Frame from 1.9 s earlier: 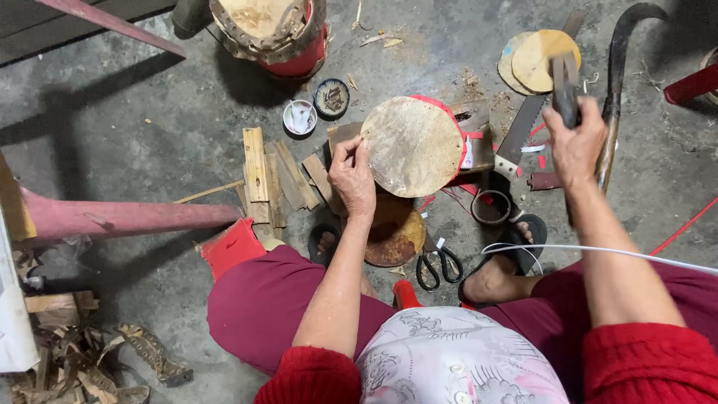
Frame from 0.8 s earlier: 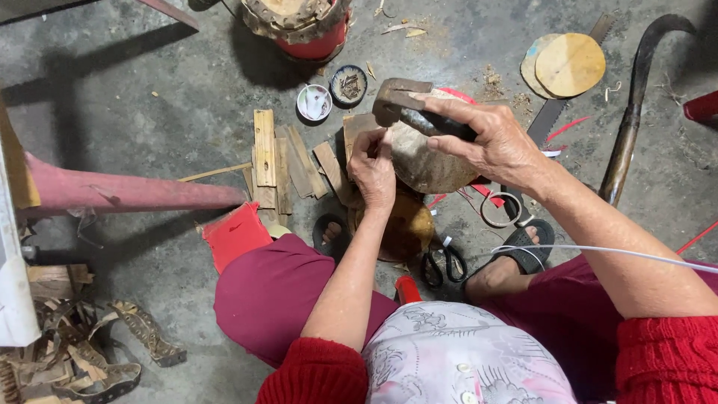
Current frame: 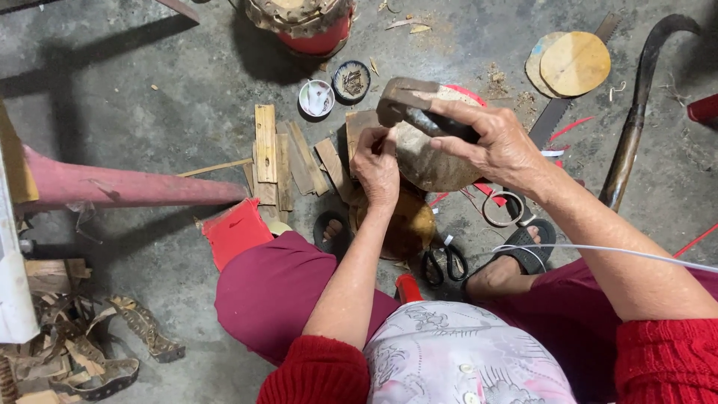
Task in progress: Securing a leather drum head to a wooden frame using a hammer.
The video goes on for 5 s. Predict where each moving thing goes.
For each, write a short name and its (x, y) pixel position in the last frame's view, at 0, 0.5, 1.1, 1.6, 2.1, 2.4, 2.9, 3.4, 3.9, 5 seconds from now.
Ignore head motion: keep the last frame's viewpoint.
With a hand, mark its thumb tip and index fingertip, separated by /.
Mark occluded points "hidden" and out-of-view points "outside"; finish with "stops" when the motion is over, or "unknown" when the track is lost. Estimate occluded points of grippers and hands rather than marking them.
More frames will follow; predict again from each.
claw hammer with black handle: (426, 120) (427, 122) (428, 126) (435, 125) (434, 116) (434, 115) (447, 117) (443, 121) (442, 118) (448, 126)
right hand: (436, 143)/(426, 103) (436, 146)/(425, 111) (436, 146)/(430, 115) (446, 150)/(441, 116) (443, 144)/(438, 110) (438, 142)/(437, 110) (454, 143)/(450, 111) (455, 147)/(448, 115) (449, 145)/(443, 113) (448, 151)/(446, 118)

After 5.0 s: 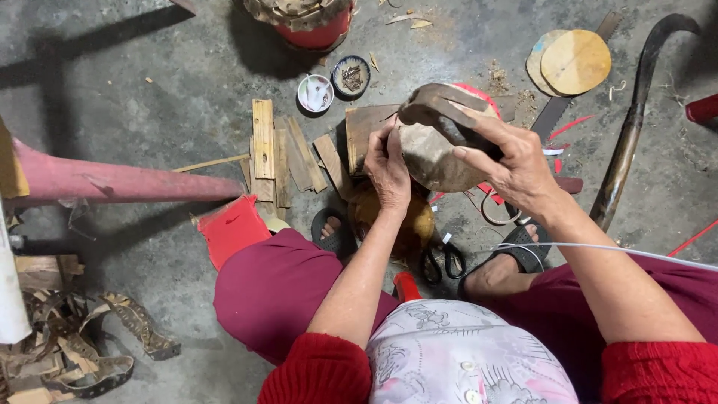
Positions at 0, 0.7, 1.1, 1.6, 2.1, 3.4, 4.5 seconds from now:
claw hammer with black handle: (453, 126) (438, 143) (438, 135) (456, 123) (613, 117) (482, 128) (601, 203)
left hand: (394, 130)/(397, 123) (391, 129)/(399, 126) (389, 134)/(395, 126) (390, 130)/(395, 120) (404, 132)/(403, 134) (406, 145)/(396, 125) (425, 189)/(390, 165)
right hand: (454, 151)/(451, 117) (440, 160)/(438, 134) (434, 153)/(430, 124) (451, 145)/(452, 112) (596, 125)/(614, 98) (471, 152)/(473, 119) (529, 97)/(505, 91)

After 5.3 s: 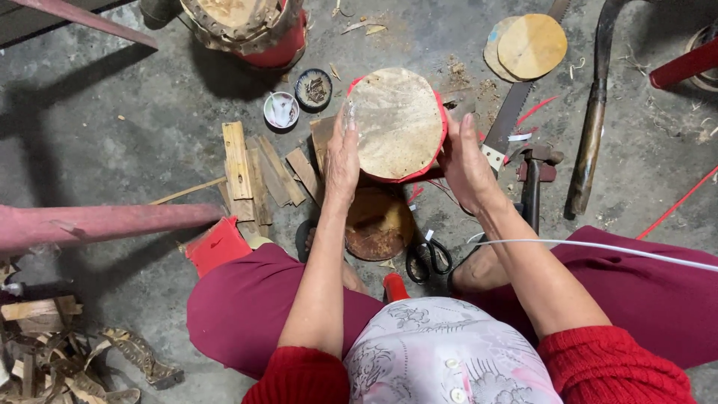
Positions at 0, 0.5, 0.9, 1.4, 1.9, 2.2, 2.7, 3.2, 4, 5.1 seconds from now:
small red wooden drum: (395, 126) (395, 132) (395, 131) (404, 130) (390, 127) (396, 135) (393, 146) (360, 160) (382, 113) (405, 127)
left hand: (351, 117)/(343, 98) (389, 136)/(361, 104) (400, 141)/(369, 108) (386, 138)/(370, 103) (324, 146)/(323, 142) (344, 135)/(340, 130) (352, 151)/(343, 142) (305, 165)/(314, 156) (330, 153)/(346, 146) (370, 113)/(357, 93)
right hand: (475, 105)/(435, 91) (412, 118)/(433, 75) (412, 124)/(427, 81) (454, 111)/(451, 88) (459, 127)/(457, 125) (435, 132)/(433, 126) (427, 135)/(424, 137) (408, 137)/(415, 134) (418, 129)/(434, 98) (428, 138)/(437, 114)

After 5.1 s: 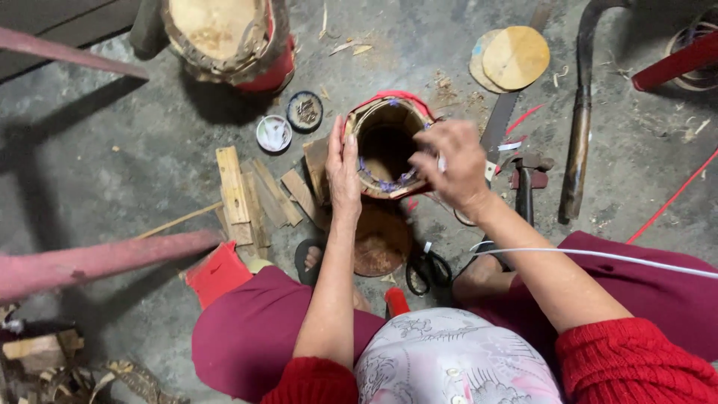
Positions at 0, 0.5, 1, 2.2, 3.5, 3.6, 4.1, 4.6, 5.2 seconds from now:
small red wooden drum: (389, 146) (399, 134) (390, 113) (405, 136) (400, 144) stops
round leather disc with yellow face and blue-printed back: (516, 57) (516, 57) (504, 53) (475, 26) (398, 144) (398, 144) (399, 142) (392, 134) (396, 140)
left hand: (353, 136)/(340, 116) (357, 137)/(347, 115) (351, 130)/(341, 111) (331, 139)/(346, 120) (359, 164)/(344, 153) (358, 164)/(341, 148) (353, 155)/(346, 149) (349, 155)/(343, 156) (354, 160)/(345, 145)
right hand: (410, 157)/(417, 133) (506, 111)/(520, 90) (507, 94)/(501, 82) (516, 5)/outside (431, 125)/(434, 112) (429, 126)/(433, 113) (433, 112)/(433, 100) (419, 110)/(416, 86) (421, 121)/(422, 96)

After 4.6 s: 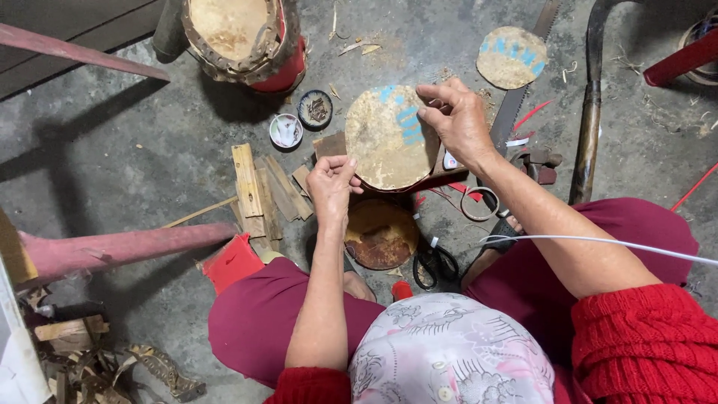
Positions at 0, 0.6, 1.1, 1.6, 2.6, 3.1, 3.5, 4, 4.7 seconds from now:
round leather disc with yellow face and blue-printed back: (392, 137) (396, 144) (401, 143) (398, 146) (399, 144) (406, 146) (401, 146) (404, 139) (396, 137)
left hand: (352, 158)/(347, 159) (357, 163)/(348, 148) (363, 162)/(351, 140) (370, 157)/(349, 133) (368, 152)/(353, 130) (341, 179)/(323, 130) (373, 165)/(338, 130) (360, 151)/(351, 136) (359, 149)/(347, 133)
right hand: (421, 114)/(419, 90) (425, 124)/(425, 100) (427, 143)/(443, 109) (431, 146)/(441, 114) (431, 142)/(440, 112) (445, 174)/(447, 178) (440, 171)/(438, 176) (445, 132)/(450, 106) (433, 127)/(438, 102)

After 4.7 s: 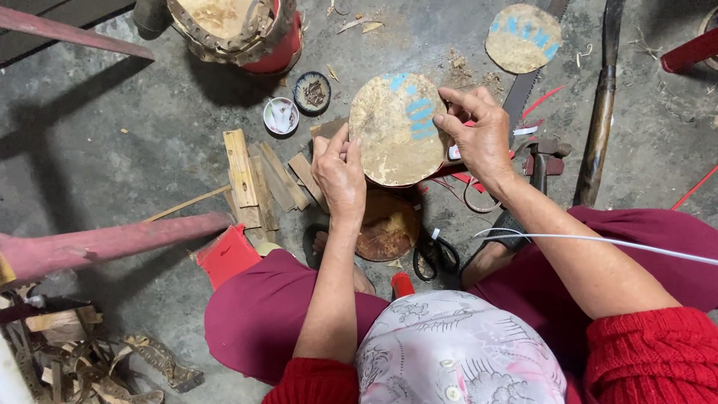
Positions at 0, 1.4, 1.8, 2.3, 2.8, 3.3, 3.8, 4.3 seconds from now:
left hand: (359, 141)/(346, 124) (384, 135)/(356, 110) (375, 134)/(352, 107) (380, 135)/(353, 109) (382, 134)/(354, 108) (389, 132)/(356, 108) (388, 132)/(362, 103) (426, 141)/(422, 100)
right hand: (438, 118)/(444, 90) (440, 139)/(456, 104) (443, 155)/(447, 153) (442, 154)/(444, 161) (441, 146)/(461, 119) (449, 136)/(454, 115) (444, 130)/(447, 118) (451, 126)/(449, 124)

